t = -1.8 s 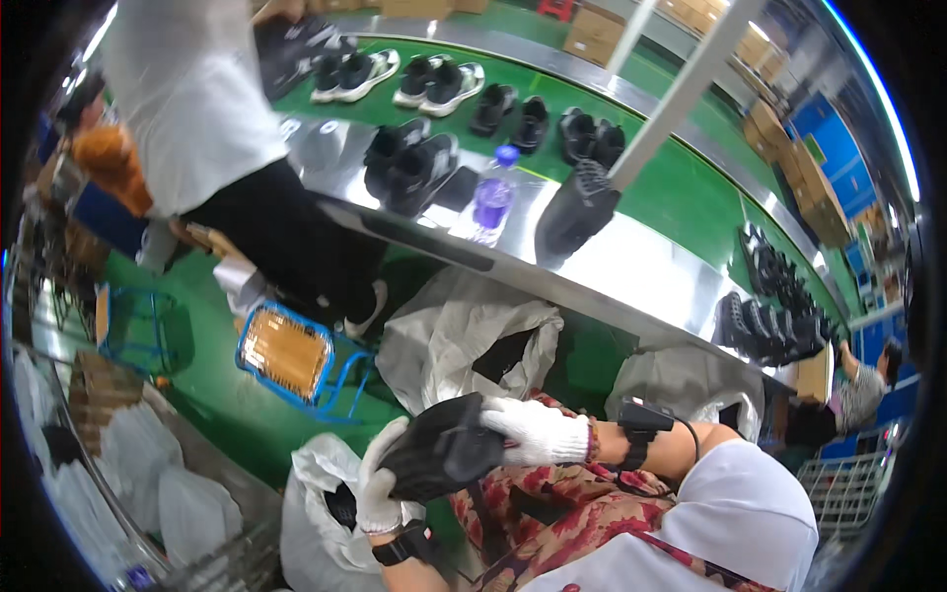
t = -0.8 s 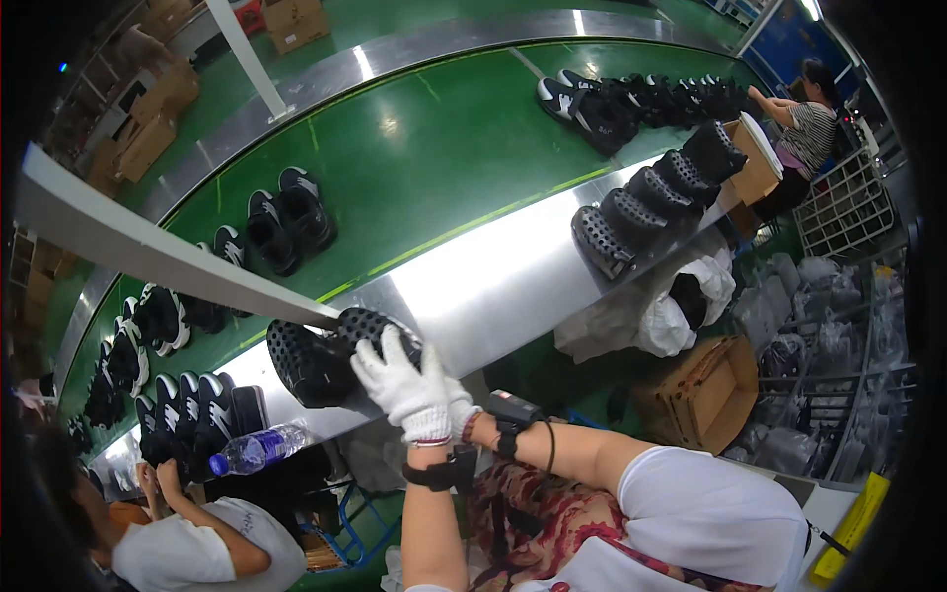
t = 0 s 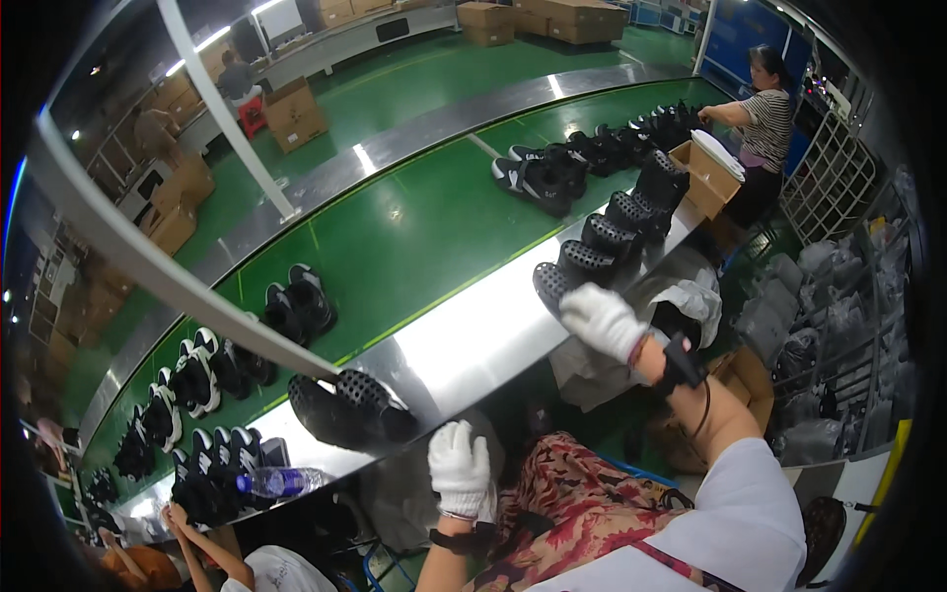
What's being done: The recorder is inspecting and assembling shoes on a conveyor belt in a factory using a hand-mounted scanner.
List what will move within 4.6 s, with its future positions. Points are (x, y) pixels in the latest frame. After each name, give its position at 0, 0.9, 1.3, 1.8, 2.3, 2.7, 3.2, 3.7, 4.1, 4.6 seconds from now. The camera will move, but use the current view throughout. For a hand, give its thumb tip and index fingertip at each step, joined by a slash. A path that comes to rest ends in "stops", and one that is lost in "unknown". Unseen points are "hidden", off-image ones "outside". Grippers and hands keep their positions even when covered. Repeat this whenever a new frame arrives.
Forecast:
black and grey strap sneaker: (530, 185) (502, 186) (430, 305) stops
black and grey strap sneaker: (549, 167) (540, 174) (483, 276) (484, 272) (481, 268) (481, 268) (478, 283) (469, 282) (465, 295) (475, 303)
black perforated shoe insert: (559, 289) (559, 289) (559, 289) (559, 289) (555, 265) (493, 320) (528, 309) hidden hidden hidden
left hand: (476, 439)/(468, 425) (492, 352)/(466, 338) (444, 342)/(429, 343) (513, 346)/(503, 325) (518, 334)/(490, 309) (490, 313)/(480, 311) (491, 312)/(488, 301) (486, 310)/(483, 301) (495, 318)/(492, 306) (485, 333)/(471, 317)
right hand: (568, 318)/(568, 308) (537, 212)/(542, 209) (489, 361)/(485, 355) (600, 299)/(593, 290) (591, 292)/(581, 284) (517, 339)/(515, 308) (554, 314)/(554, 306) (493, 319)/(497, 307) (497, 313)/(500, 301) (500, 286)/(496, 289)

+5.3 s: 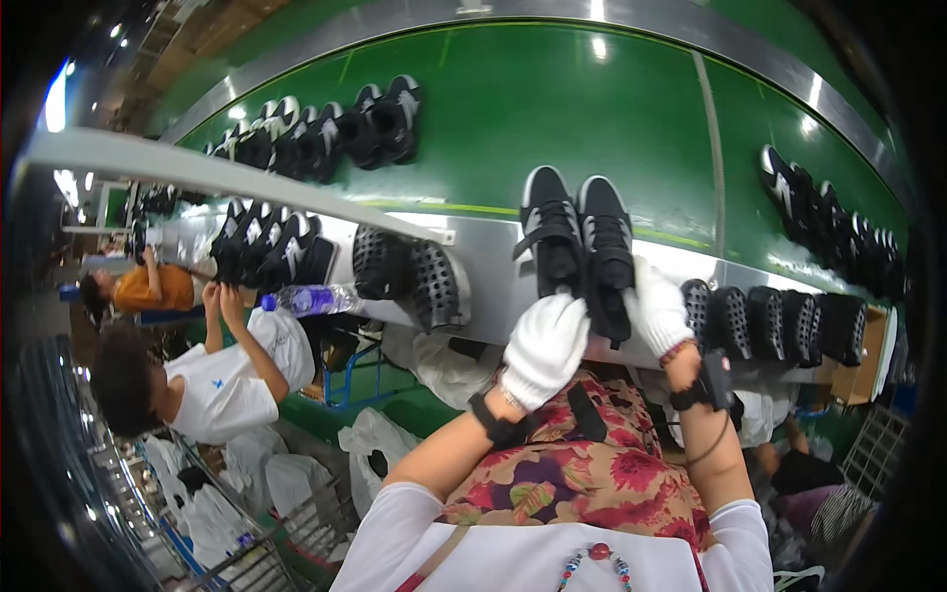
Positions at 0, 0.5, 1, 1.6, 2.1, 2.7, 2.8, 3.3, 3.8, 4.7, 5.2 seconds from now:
black and grey strap sneaker: (552, 237) (552, 237) (552, 237) (547, 228) (535, 244) (542, 241) (546, 239) (545, 249) (552, 261) (540, 243) (550, 255)
black and grey strap sneaker: (607, 255) (609, 246) (609, 246) (609, 246) (609, 246) (609, 246) (609, 246) (609, 246) (609, 246) (613, 244) (620, 237)
black perforated shoe insert: (434, 281) (426, 279) (492, 289) (603, 338) (559, 287) hidden hidden hidden hidden hidden hidden
left hand: (576, 320)/(573, 301) (424, 316)/(417, 310) (476, 305)/(476, 293) (553, 270)/(557, 239) (544, 274)/(550, 257) (555, 276)/(548, 263) (562, 283)/(555, 274) (556, 295)/(556, 269) (526, 284)/(526, 281) (529, 289)/(522, 261) (543, 297)/(523, 269)
right hand: (629, 286)/(633, 257) (456, 327)/(450, 307) (516, 355)/(535, 297) (618, 361)/(633, 328) (562, 292)/(577, 272) (576, 266)/(575, 269) (578, 257)/(572, 250) (585, 262)/(582, 249) (579, 264)/(568, 250) (555, 272)/(563, 264) (604, 333)/(605, 311)

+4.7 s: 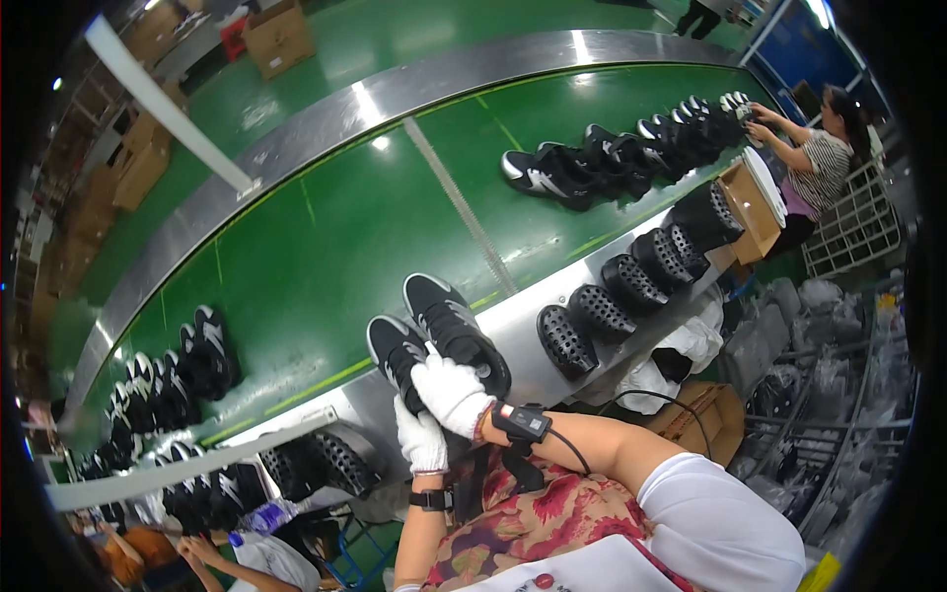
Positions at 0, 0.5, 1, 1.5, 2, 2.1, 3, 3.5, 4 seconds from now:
stack of black perforated shoe inserts: (348, 459) (348, 459) (348, 459) (348, 459) (348, 459) (348, 459) (396, 440) (403, 460) (704, 335)
black and grey strap sneaker: (404, 366) (415, 372) (315, 293) stops
black and grey strap sneaker: (456, 332) (454, 326) (346, 258) (342, 274) stops
black and grey strap sneaker: (545, 178) (545, 178) (545, 178) (527, 179) (413, 307) (413, 350) (424, 379) stops
black and grey strap sneaker: (574, 167) (574, 167) (574, 167) (554, 168) (452, 274) (457, 318) (466, 358) stops
left hand: (419, 408)/(399, 389) (431, 409)/(403, 396) (315, 317)/(302, 324) (432, 398)/(418, 381) (414, 396)/(394, 386) (418, 394)/(399, 382) (376, 449)/(393, 430) (365, 447)/(381, 422) (675, 305)/(680, 303)
right hand: (424, 387)/(426, 377) (491, 410)/(480, 393) (388, 298)/(374, 288) (563, 181)/(562, 160) (456, 304)/(453, 283) (452, 351)/(448, 330) (413, 466)/(399, 406) (441, 491)/(417, 421) (705, 370)/(729, 338)

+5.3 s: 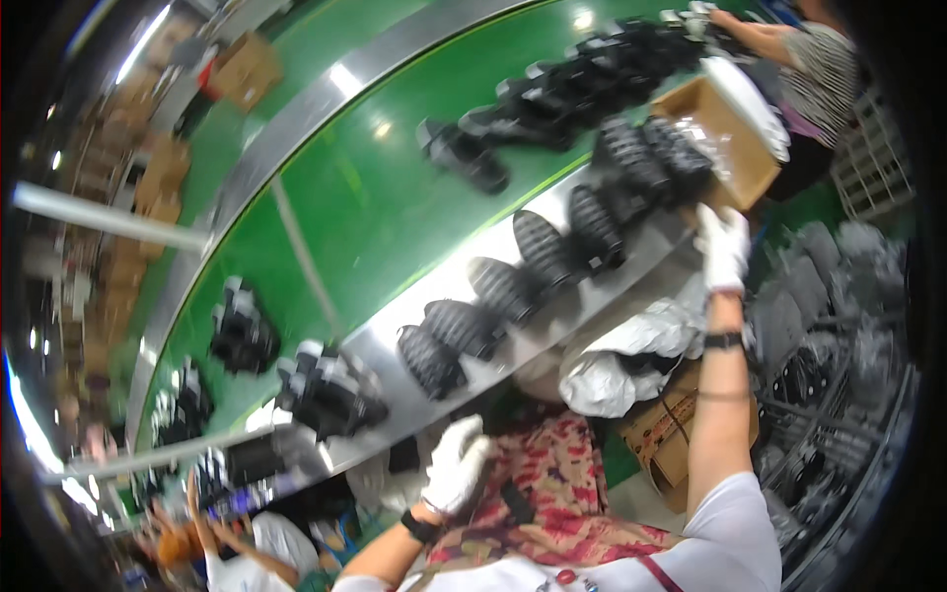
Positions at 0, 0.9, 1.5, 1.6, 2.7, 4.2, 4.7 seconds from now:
black perforated shoe insert: (429, 361) (450, 411) (714, 144) (704, 143) (699, 147) (699, 147) hidden
black perforated shoe insert: hidden hidden (749, 259) (749, 259) (710, 298) (793, 208) (695, 144)
left hand: (483, 443)/(478, 420) (435, 384)/(435, 360) (426, 411)/(399, 379) (432, 424)/(408, 393) (496, 433)/(489, 412) (550, 418)/(549, 406) (482, 451)/(482, 435)
right hand: (706, 211)/(722, 212) (457, 454)/(490, 404) (726, 170)/(737, 149) (715, 163)/(734, 142) (702, 308)/(705, 317) (770, 227)/(791, 212) (748, 176)/(769, 176)

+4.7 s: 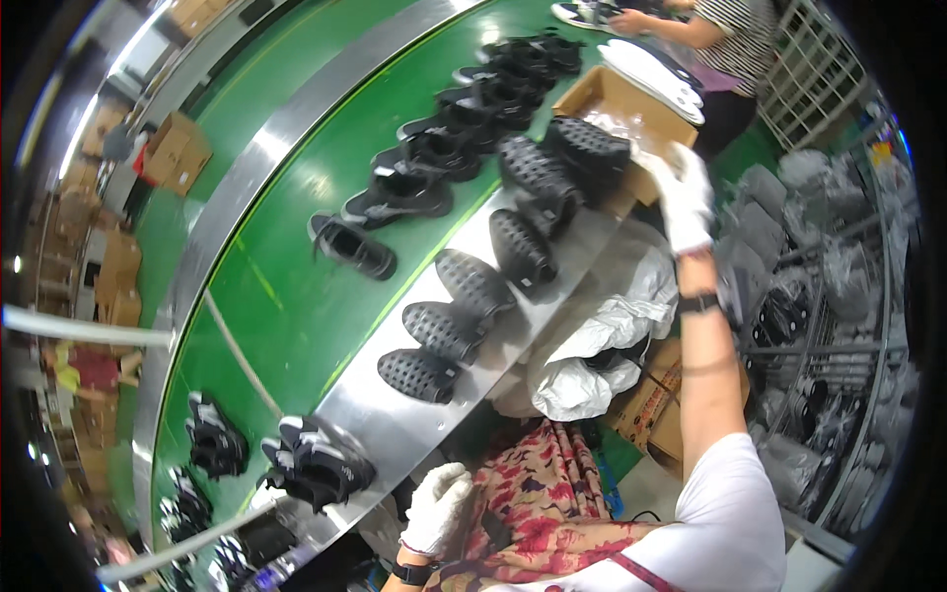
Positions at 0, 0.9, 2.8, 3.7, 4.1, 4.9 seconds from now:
black and grey strap sneaker: (329, 450) (329, 450) (329, 450) (317, 437) (323, 430) (309, 463)
black perforated shoe insert: (419, 374) (419, 374) (390, 461) (386, 435) hidden hidden
left hand: (464, 485)/(461, 471) (324, 479)/(296, 466) (311, 490)/(326, 469) (330, 449)/(322, 430) (328, 456)/(314, 435) (515, 561)/(505, 555)
right hand: (649, 153)/(673, 145) (472, 403)/(473, 390) (360, 502)/(365, 482) (350, 468)/(341, 440) (355, 442)/(358, 423) unknown

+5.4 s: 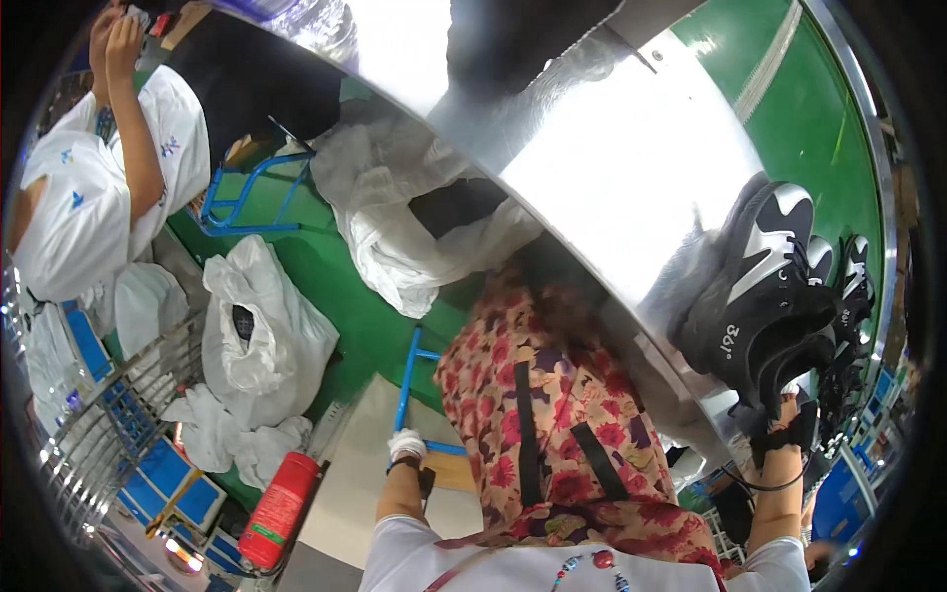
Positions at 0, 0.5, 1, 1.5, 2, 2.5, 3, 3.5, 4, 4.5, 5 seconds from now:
blue metal stool with wooden seat: (432, 414) (435, 367) (442, 345) (438, 310) (438, 315) hidden hidden hidden hidden hidden hidden
left hand: (419, 441)/(416, 439) (486, 374)/(485, 371) (496, 346)/(495, 344) (494, 302)/(491, 303) (439, 336)/(461, 293) (416, 304)/(409, 301) (453, 283)/(446, 280) (474, 287)/(466, 286) (435, 336)/(428, 335) (409, 352)/(406, 350) (506, 287)/(523, 266)

